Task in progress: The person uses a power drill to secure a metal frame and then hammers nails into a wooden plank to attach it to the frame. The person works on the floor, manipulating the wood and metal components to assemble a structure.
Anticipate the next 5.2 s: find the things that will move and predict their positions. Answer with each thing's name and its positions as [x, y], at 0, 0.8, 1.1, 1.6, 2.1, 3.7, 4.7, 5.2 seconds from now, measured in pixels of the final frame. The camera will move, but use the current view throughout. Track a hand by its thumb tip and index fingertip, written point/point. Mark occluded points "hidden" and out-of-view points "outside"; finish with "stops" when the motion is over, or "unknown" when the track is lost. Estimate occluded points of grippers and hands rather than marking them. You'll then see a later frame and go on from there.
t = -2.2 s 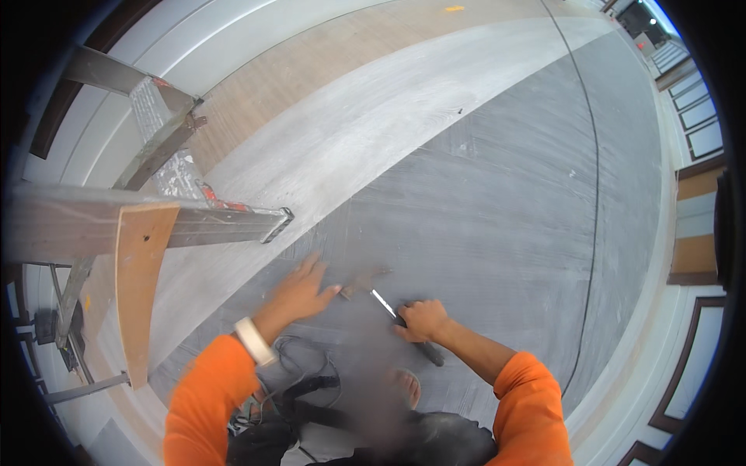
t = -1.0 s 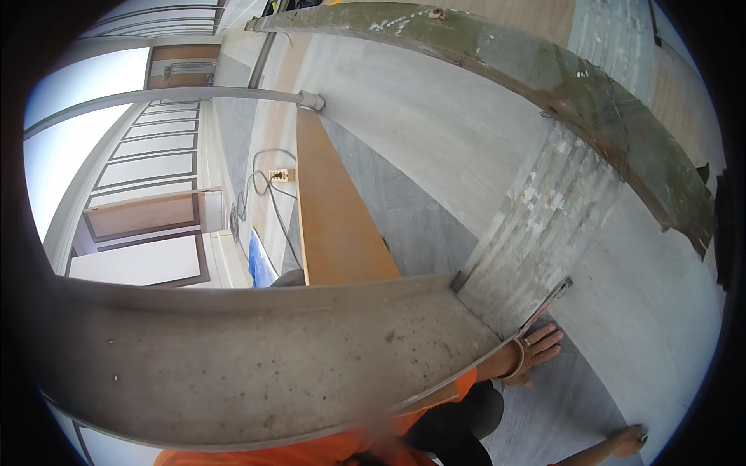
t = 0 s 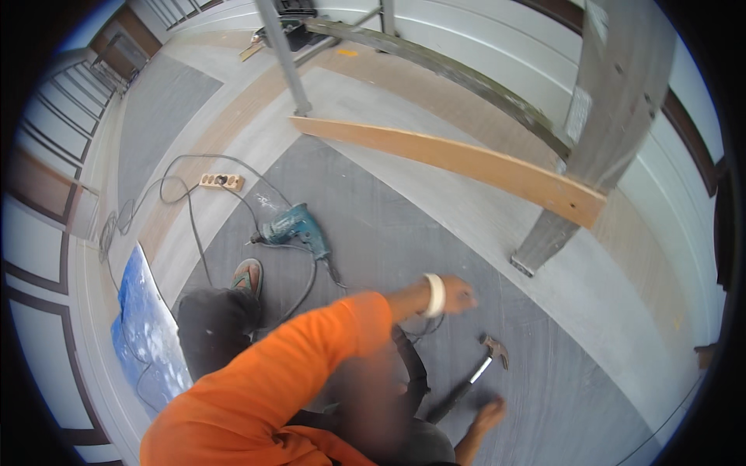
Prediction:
claw hammer with black grip: [471, 380] [491, 382] [426, 318] [379, 242] [394, 244] [160, 114] hidden hidden
light brown wooden plank: [437, 153] [437, 153] [398, 158] [230, 1] outside outside outside outside
left hand: [472, 304]/[471, 296] [303, 140]/[306, 153] [318, 134]/[340, 152] [213, 56]/[234, 52] outside unknown
right hand: [495, 402]/[498, 399] [471, 395]/[480, 406] [404, 344]/[422, 351] [362, 248]/[377, 255] [370, 249]/[385, 259] outside unknown

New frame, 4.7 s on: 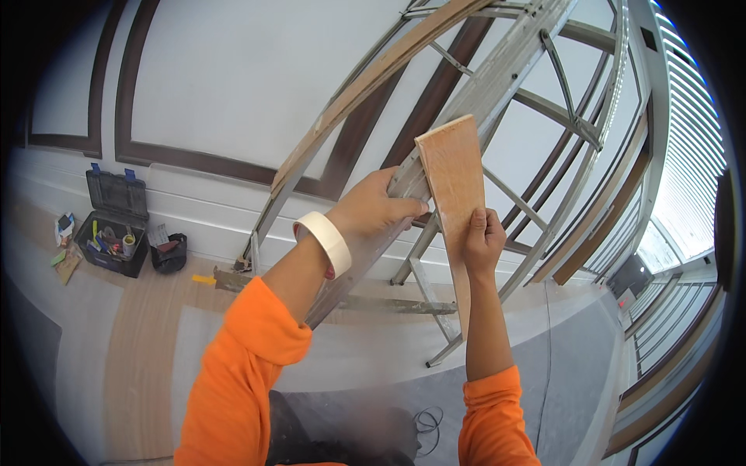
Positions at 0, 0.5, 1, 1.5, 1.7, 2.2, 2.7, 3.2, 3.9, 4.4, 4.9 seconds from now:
claw hammer with black grip: hidden hidden hidden hidden hidden hidden [372, 426] [379, 397] [427, 347] [446, 312] [507, 271]
light brown wooden plank: [463, 227] [456, 228] [443, 228] [443, 228] [437, 225] [439, 245] [447, 247] [456, 249] [454, 234] [450, 217] [460, 219]
small dark nail: hidden hidden [468, 159] [466, 160] [467, 158] [457, 152] [446, 146] [437, 140] [460, 145] [459, 152] [458, 154]
left hand: [430, 206]/[422, 193] [448, 153]/[426, 151] [443, 155]/[417, 151] [446, 160]/[448, 139] [443, 161]/[454, 150] [420, 135]/[408, 112] unknown
right hand: [477, 209]/[471, 217] [500, 203]/[495, 192] [470, 159]/[464, 154] [464, 160]/[460, 155] [463, 159]/[462, 153] [456, 289]/[454, 286] [382, 423]/[391, 419] [387, 414]/[393, 413] [437, 363]/[429, 359] [461, 339]/[457, 297] [493, 303]/[469, 275]

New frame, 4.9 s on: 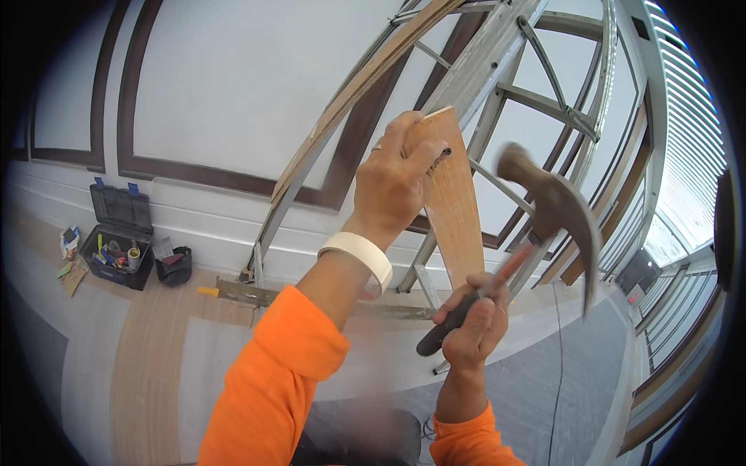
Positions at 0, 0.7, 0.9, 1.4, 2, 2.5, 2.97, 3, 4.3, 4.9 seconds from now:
claw hammer with black grip: [505, 270] [485, 256] [462, 242] [444, 267] [446, 269] [523, 310] [448, 232] [450, 228] [448, 237] [521, 376]
light brown wooden plank: [458, 221] [457, 221] [453, 224] [459, 237] [453, 227] [456, 226] [442, 217] [440, 216] [452, 228] [452, 223]
left hand: [440, 157]/[438, 147] [441, 159]/[438, 150] [440, 158]/[436, 147] [422, 149]/[404, 129] [413, 141]/[400, 168] [420, 143]/[402, 173] [416, 137]/[398, 168] [416, 139]/[397, 169] [424, 152]/[398, 181] [419, 146]/[393, 178]
right hand: [488, 302]/[465, 276] [456, 266]/[449, 267] [450, 258]/[444, 266] [430, 281]/[427, 289] [435, 282]/[429, 290] [477, 300]/[473, 281] [436, 253]/[445, 245] [446, 261]/[447, 253] [457, 260]/[444, 264] [514, 342]/[483, 312]

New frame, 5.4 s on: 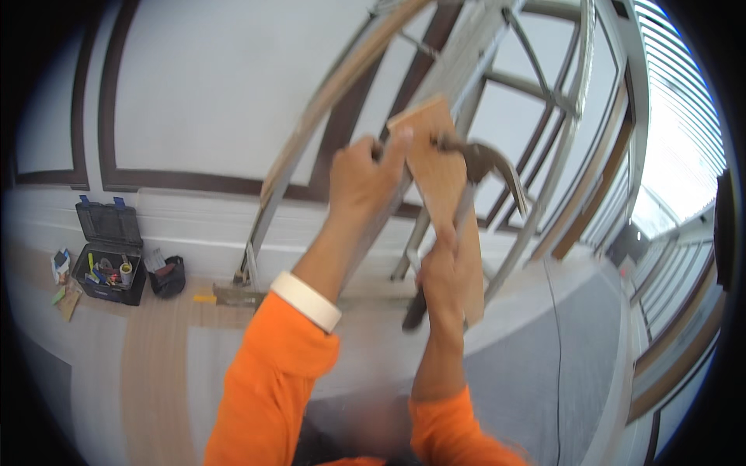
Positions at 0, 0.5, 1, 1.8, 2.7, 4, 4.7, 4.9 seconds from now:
claw hammer with black grip: [457, 219] [457, 259] [522, 222] [559, 224] [491, 170] [579, 264] [593, 252] [546, 182]
light brown wooden plank: [452, 210] [469, 225] stops
left hand: [418, 143]/[393, 176] [432, 174]/[381, 170] [443, 198]/[379, 190] [444, 193]/[378, 188] [450, 190]/[385, 186] [443, 186]/[375, 184] [448, 185]/[382, 187] [439, 177]/[372, 178]
right hand: [452, 233]/[434, 253] [452, 273]/[437, 279] [515, 243]/[508, 236] [515, 214]/[516, 213] [505, 198]/[506, 197] [564, 237]/[546, 221] [564, 220]/[546, 219] [538, 204]/[525, 209]

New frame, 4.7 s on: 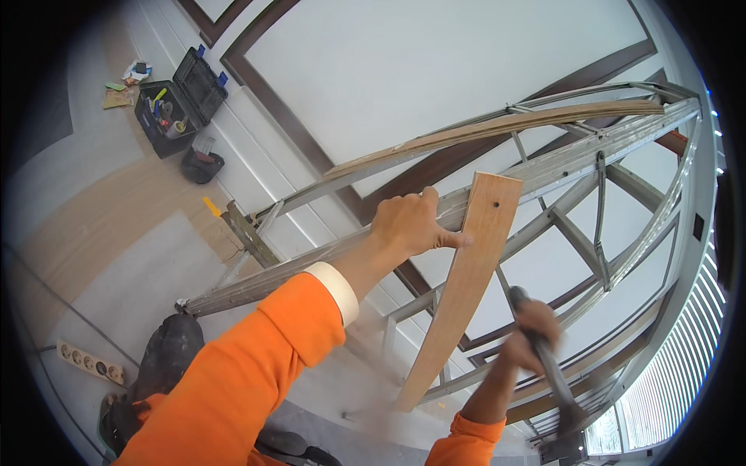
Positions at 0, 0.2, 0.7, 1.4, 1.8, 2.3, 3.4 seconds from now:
claw hammer with black grip: [550, 370] [543, 296] [552, 328] [501, 265] [471, 370] [394, 427] outside
left hand: [470, 247]/[421, 217] [467, 237]/[419, 204] [469, 248]/[420, 215] [465, 232]/[418, 200] [479, 166]/[474, 176] [474, 175]/[461, 149] [423, 344]/[438, 327]
right hand: [542, 328]/[526, 322] [527, 306]/[512, 312] [534, 323]/[511, 306] [497, 269]/[492, 291] [473, 381]/[451, 387] [395, 431]/[376, 440] outside

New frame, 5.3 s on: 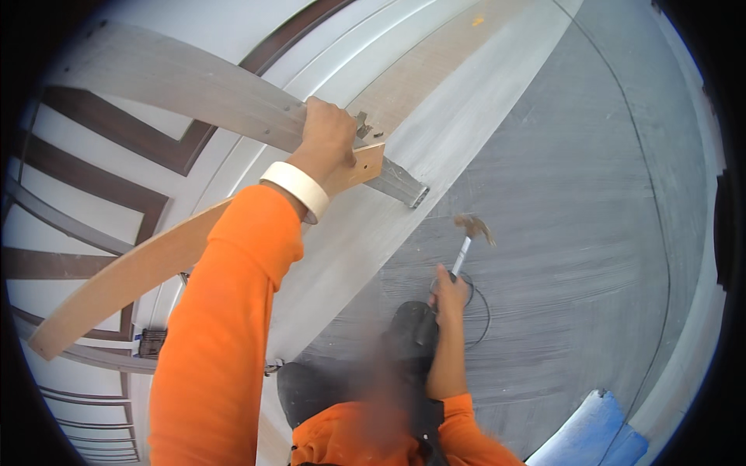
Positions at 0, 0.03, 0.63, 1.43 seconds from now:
claw hammer with black grip: [457, 268] [467, 276] [505, 380] [509, 366]
left hand: [350, 166]/[332, 143] [349, 166]/[329, 144] [357, 186]/[337, 159] [255, 357]/[246, 352]
right hand: [442, 267]/[441, 282] [451, 276]/[452, 289] [495, 378]/[495, 386] [513, 371]/[524, 368]

